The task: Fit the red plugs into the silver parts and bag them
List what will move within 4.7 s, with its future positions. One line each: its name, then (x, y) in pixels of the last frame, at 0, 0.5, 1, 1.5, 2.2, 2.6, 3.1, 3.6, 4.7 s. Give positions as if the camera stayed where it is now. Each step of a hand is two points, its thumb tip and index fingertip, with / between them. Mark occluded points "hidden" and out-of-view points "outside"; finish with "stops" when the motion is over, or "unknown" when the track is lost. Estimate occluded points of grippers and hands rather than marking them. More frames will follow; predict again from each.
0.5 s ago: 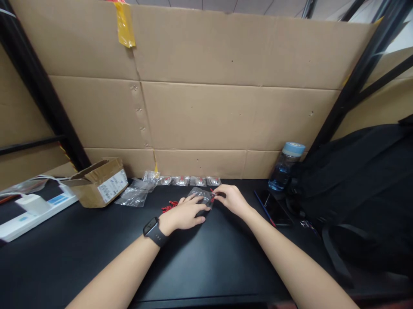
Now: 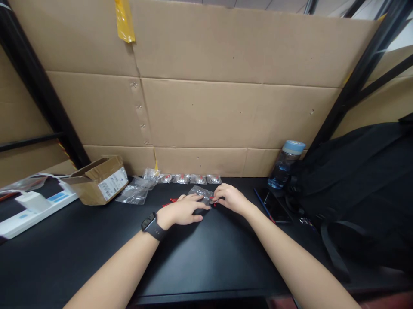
silver disc with red plug: (212, 201) (212, 201) (209, 201) (209, 199) (205, 200) (205, 199) (202, 196) (206, 196) (206, 190)
left hand: (201, 219)/(211, 209) (200, 220)/(211, 209) (200, 222)/(211, 208) (200, 222)/(212, 209) (198, 220)/(210, 209) (198, 221)/(210, 210) (193, 226)/(207, 212) (188, 214)/(201, 203) (198, 192)/(197, 197)
right hand: (217, 201)/(213, 203) (219, 203)/(210, 204) (216, 202)/(211, 203) (214, 200)/(213, 197) (210, 204)/(210, 202) (209, 203)/(212, 199) (209, 198)/(211, 193) (208, 201)/(209, 194) (214, 191)/(215, 186)

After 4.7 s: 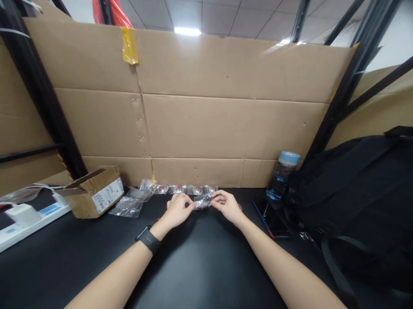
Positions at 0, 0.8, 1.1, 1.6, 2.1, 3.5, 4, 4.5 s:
silver disc with red plug: (203, 202) (205, 210) (204, 209) (202, 207) (204, 202) (223, 192) stops
small clear plastic bag: (203, 202) (205, 210) (204, 209) (202, 207) (204, 202) (223, 192) stops
left hand: (194, 204)/(194, 209) (203, 214)/(204, 208) (197, 216)/(202, 208) (198, 208)/(200, 208) (201, 205)/(202, 202) (198, 213)/(201, 213) (171, 200)/(174, 199) (171, 216)/(173, 212)
right hand: (210, 203)/(212, 198) (212, 213)/(201, 205) (209, 212)/(202, 206) (209, 204)/(203, 204) (206, 208)/(204, 205) (228, 197)/(227, 194) (223, 201)/(222, 197) (233, 210)/(230, 200)

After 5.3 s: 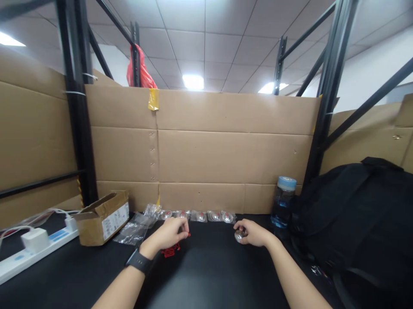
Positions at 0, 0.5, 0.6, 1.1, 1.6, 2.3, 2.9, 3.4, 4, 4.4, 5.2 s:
silver metal disc: (239, 235) (239, 235) (239, 234) (239, 232) (238, 235) (239, 235) (208, 231) stops
red plug: (188, 234) (190, 236) (190, 232) (192, 239) (193, 240) (194, 238) (205, 229) stops
left hand: (188, 233)/(187, 234) (188, 237)/(190, 235) (189, 236)/(192, 233) (191, 241)/(192, 240) (192, 241)/(192, 240) (193, 239)/(194, 240) (205, 229)/(205, 232) (207, 230)/(208, 231) stops
right hand: (244, 244)/(236, 231) (245, 244)/(234, 230) (244, 244)/(233, 228) (242, 241)/(235, 230) (244, 240)/(237, 231) (243, 238)/(237, 231) (210, 242)/(210, 225) (208, 239)/(210, 223) (208, 239)/(210, 224) (208, 239)/(210, 224) (208, 235)/(211, 223)

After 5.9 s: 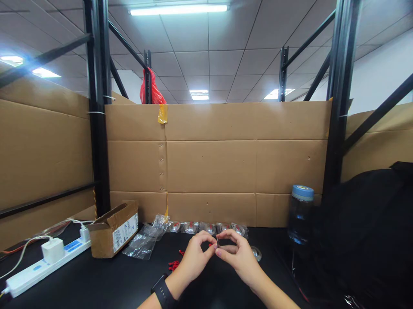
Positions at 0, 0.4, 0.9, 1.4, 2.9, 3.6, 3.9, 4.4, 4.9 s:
silver metal disc: (217, 244) (217, 243) (218, 243) (217, 244) (219, 250) (218, 250) (219, 248) (219, 253) (220, 254)
red plug: (216, 245) (215, 244) (216, 244) (215, 245) (218, 250) (217, 250) (215, 250) (216, 254) (217, 254)
left hand: (217, 244)/(218, 248) (217, 245)/(218, 248) (217, 243)/(219, 246) (215, 247)/(218, 247) (216, 249)/(217, 249) (216, 251)/(218, 251) (214, 255)/(218, 240) (220, 272)/(222, 246) (222, 273)/(223, 247)
right hand: (217, 251)/(220, 238) (217, 252)/(220, 238) (217, 249)/(221, 239) (217, 252)/(220, 239) (218, 249)/(219, 254) (219, 249)/(221, 256) (220, 249)/(223, 256) stops

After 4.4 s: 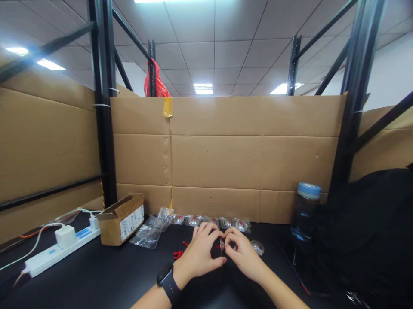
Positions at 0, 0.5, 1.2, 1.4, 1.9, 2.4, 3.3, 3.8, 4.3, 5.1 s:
silver metal disc: (222, 246) (223, 247) (225, 246) (221, 242) (221, 248) (230, 259) stops
red plug: (219, 246) (220, 247) (220, 247) (225, 243) (226, 247) (232, 252) stops
silver metal disc: (257, 247) (257, 247) (257, 247) (257, 247) hidden hidden (253, 245) (254, 245) (255, 245) (224, 233)
red plug: hidden hidden hidden hidden hidden hidden (188, 247) (191, 235) (203, 233) (219, 237)
left hand: (224, 264)/(226, 239) (225, 265)/(227, 241) (226, 263)/(227, 242) (223, 256)/(224, 236) (224, 263)/(226, 241) (219, 247)/(218, 239) (184, 247)/(188, 245) (189, 234)/(192, 236) (201, 235)/(200, 236) (220, 235)/(220, 237)
right hand: (226, 245)/(226, 251) (227, 247)/(228, 251) (228, 248)/(228, 252) (231, 244)/(232, 248) (231, 245)/(232, 249) (235, 251)/(236, 255) (252, 254)/(244, 238) (259, 254)/(248, 242) (259, 252)/(250, 241) (226, 241)/(225, 226)

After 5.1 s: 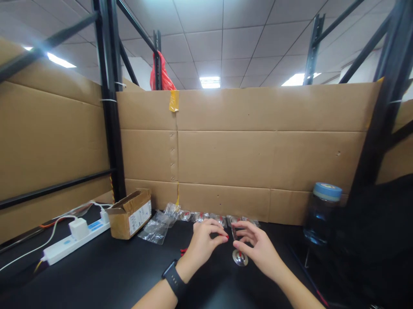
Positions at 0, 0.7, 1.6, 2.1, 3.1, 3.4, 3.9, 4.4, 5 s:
silver metal disc: (240, 257) (240, 257) (240, 257) (240, 257) (240, 257) (240, 257) (240, 257) (240, 257) (226, 260)
red plug: (239, 252) hidden hidden hidden hidden hidden hidden hidden (225, 257)
silver metal disc: (233, 233) (228, 239) (231, 239) (231, 238) (232, 240) (232, 241) (233, 241) (228, 242) (240, 252)
red plug: (227, 237) (226, 237) (228, 239) (229, 239) (230, 240) (230, 242) (228, 240) (233, 243) (235, 250)
left hand: (228, 235)/(228, 237) (226, 239)/(228, 243) (227, 240)/(229, 243) (226, 239)/(229, 243) (228, 240)/(230, 244) (228, 242)/(231, 245) (233, 255)/(235, 234) (228, 253)/(230, 235) (229, 257)/(229, 258)
right hand: (235, 242)/(234, 226) (228, 250)/(231, 239) (231, 243)/(230, 250) (232, 244)/(231, 250) (234, 242)/(232, 249) (234, 244)/(235, 250) (236, 243)/(236, 249) (239, 244)/(238, 248) (234, 253)/(233, 256)

